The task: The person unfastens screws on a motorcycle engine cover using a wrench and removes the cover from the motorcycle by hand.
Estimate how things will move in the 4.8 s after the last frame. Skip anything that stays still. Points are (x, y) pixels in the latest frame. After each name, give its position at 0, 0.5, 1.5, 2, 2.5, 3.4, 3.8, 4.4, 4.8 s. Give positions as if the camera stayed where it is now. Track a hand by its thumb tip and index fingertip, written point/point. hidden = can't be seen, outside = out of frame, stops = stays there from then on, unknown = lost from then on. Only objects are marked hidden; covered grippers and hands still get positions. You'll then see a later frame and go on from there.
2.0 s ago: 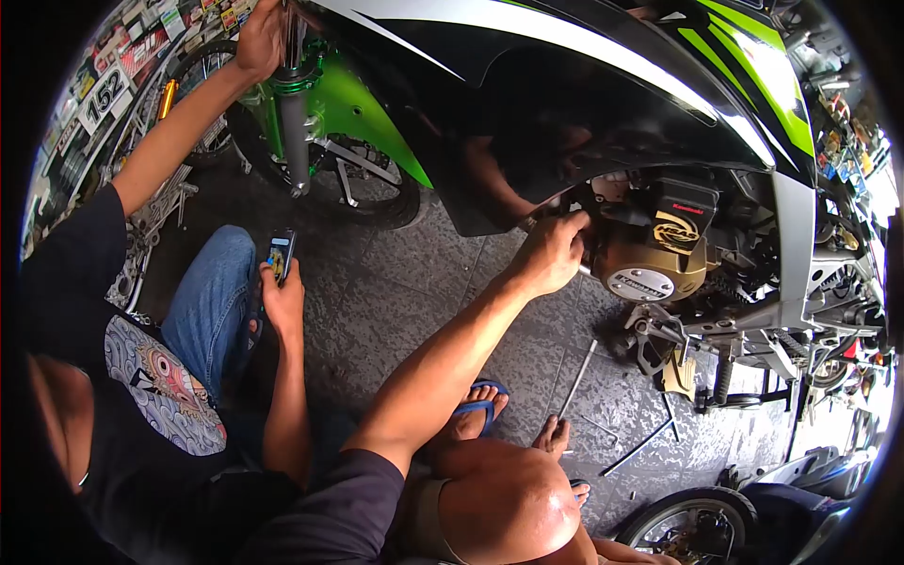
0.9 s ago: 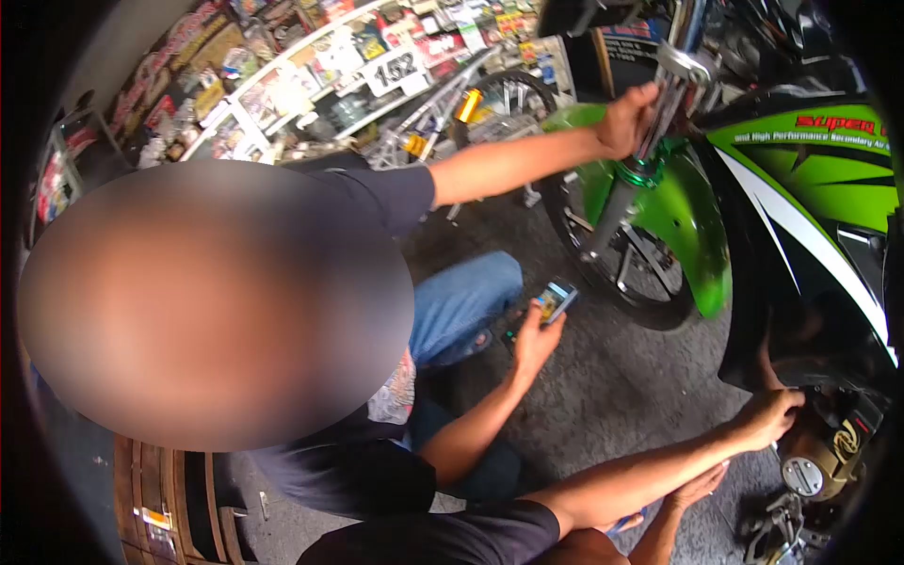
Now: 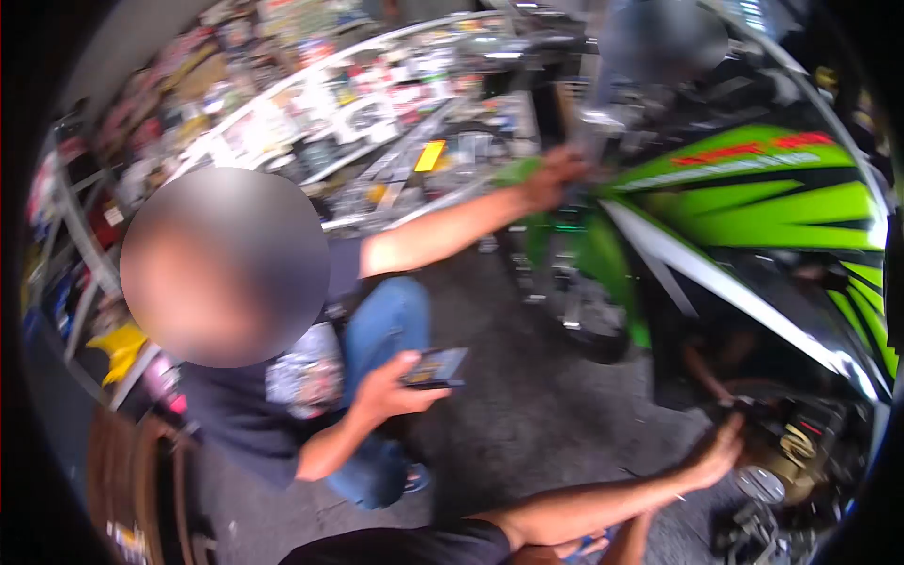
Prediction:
metal T-handle socket wrench: hidden (686, 487) hidden hidden (698, 456) (690, 472) (695, 469) (688, 462) (664, 535)
left hand: (736, 436)/(742, 416) (423, 332)/(456, 344) (719, 413)/(723, 410) (732, 413)/(738, 419) (739, 425)/(742, 419) (734, 425)/(744, 420) (740, 429)/(745, 425) (735, 435)/(738, 431) (737, 434)/(742, 432)
right hand: (674, 470)/(674, 467) (690, 469)/(681, 467) (694, 467)/(674, 462) (685, 461)/(678, 454) (696, 469)/(685, 466) (699, 466)/(680, 465) (697, 464)/(679, 464) (694, 473)/(676, 471) (656, 564)/outside

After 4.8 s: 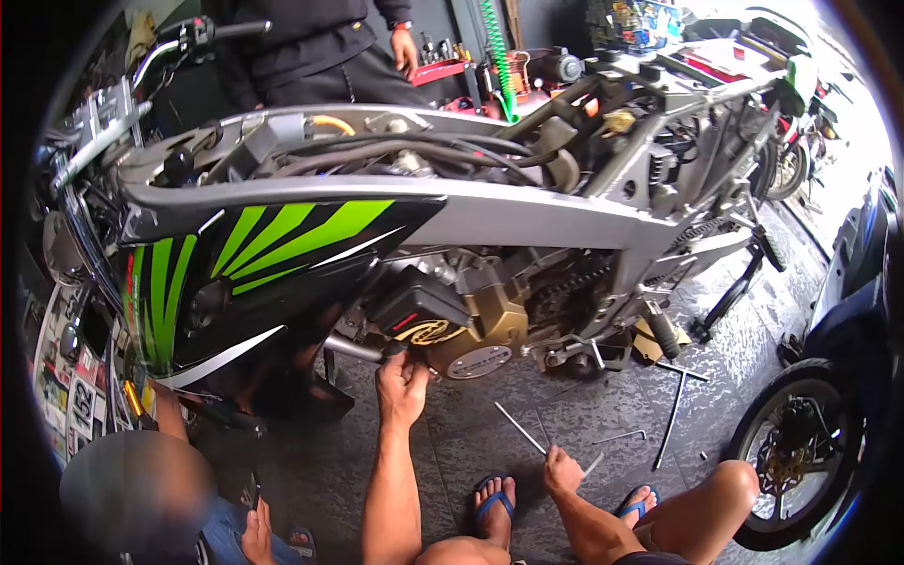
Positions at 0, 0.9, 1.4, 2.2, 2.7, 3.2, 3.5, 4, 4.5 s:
metal T-handle socket wrench: (527, 434) (550, 448) (563, 456) stops
left hand: (420, 365)/(424, 359) (427, 339)/(448, 341) (421, 331)/(465, 340) (417, 339)/(449, 328) (418, 336)/(443, 330) (412, 339)/(446, 319) (432, 336)/(456, 328) (420, 334)/(434, 328) (407, 345)/(447, 325)
right hand: (556, 446)/(556, 460) (528, 319)/(546, 295) (524, 301)/(526, 289) (509, 285)/(514, 276) (505, 276)/(532, 256) (508, 280)/(513, 271) (509, 277)/(517, 271) (506, 272)/(511, 264) (507, 276)/(512, 275)

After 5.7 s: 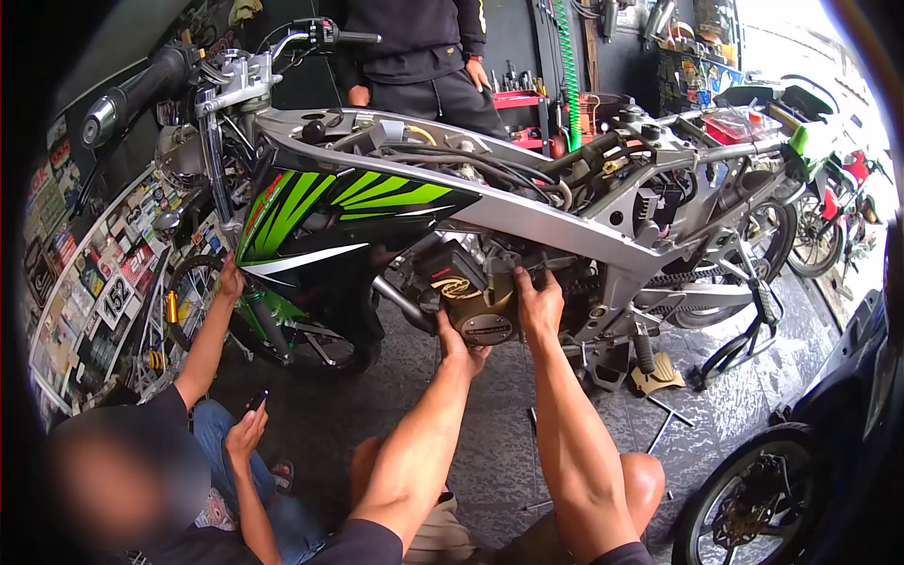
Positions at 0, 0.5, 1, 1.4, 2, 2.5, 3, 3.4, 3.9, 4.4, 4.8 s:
left hand: (435, 306)/(475, 304) (440, 306)/(474, 307) (440, 308)/(474, 310) (439, 309)/(471, 313) (440, 338)/(447, 341) (437, 324)/(444, 322) (433, 319)/(446, 321) (437, 300)/(437, 294) (441, 303)/(444, 298) (438, 306)/(443, 300) (435, 313)/(439, 308)
right hand: (522, 268)/(533, 270) (522, 267)/(535, 269) (522, 267)/(536, 268) (524, 275)/(536, 277) (584, 333)/(581, 339) (545, 311)/(553, 320) (539, 294)/(543, 291) (522, 270)/(528, 275) (526, 265)/(537, 268) (531, 266)/(536, 271) (532, 272)/(533, 279)

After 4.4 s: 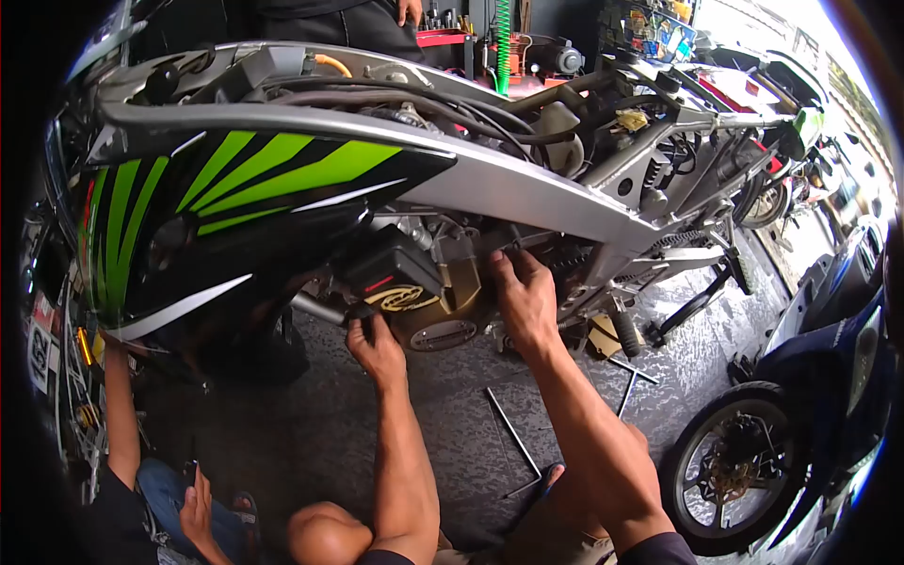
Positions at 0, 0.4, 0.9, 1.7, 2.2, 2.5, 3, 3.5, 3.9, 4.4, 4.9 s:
right hand: (502, 249)/(502, 251) (503, 257)/(500, 262) (506, 256)/(500, 260) (497, 261)/(510, 257) (490, 258)/(509, 255) (492, 256)/(509, 256) (493, 257)/(506, 259) (492, 262)/(509, 258) (500, 276)/(511, 267) (500, 265)/(504, 269) (503, 272)/(505, 264)

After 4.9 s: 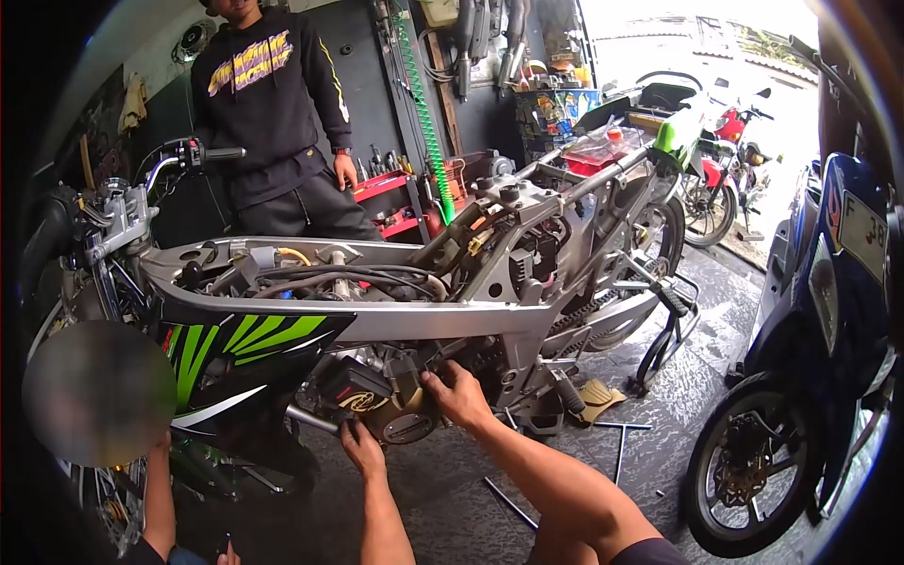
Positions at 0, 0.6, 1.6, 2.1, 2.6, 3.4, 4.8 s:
left hand: (358, 418)/(358, 412) (357, 416)/(354, 409) (382, 460)/(378, 457) (376, 455)/(373, 454) (381, 457)/(375, 457) (363, 429)/(368, 434) (364, 419)/(364, 416)
right hand: (430, 374)/(439, 368) (431, 377)/(447, 366) outside unknown

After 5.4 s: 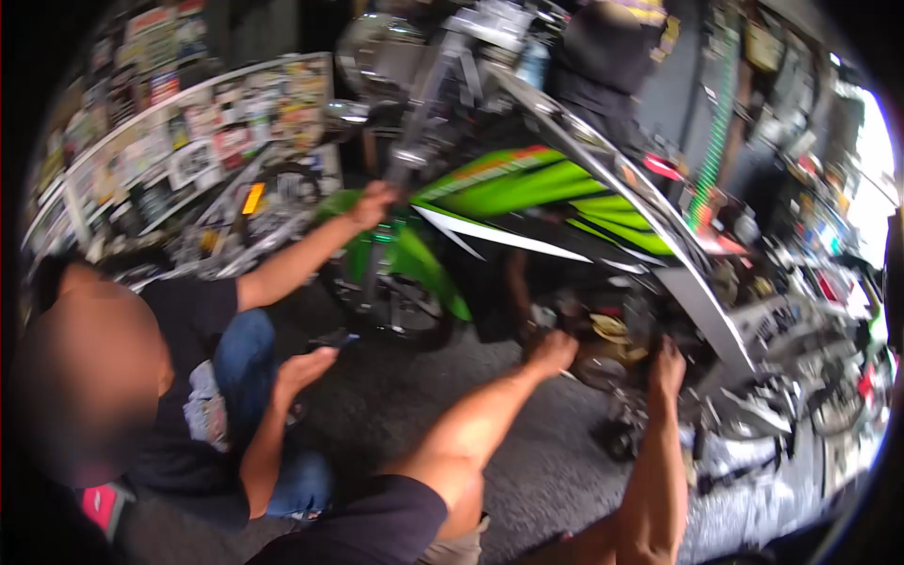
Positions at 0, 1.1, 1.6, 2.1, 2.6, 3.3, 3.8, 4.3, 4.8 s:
left hand: (572, 341)/(567, 350) (572, 328)/(561, 323) (571, 333)/(560, 330) (568, 333)/(569, 328) (566, 329)/(564, 321) (565, 331)/(565, 329) stops

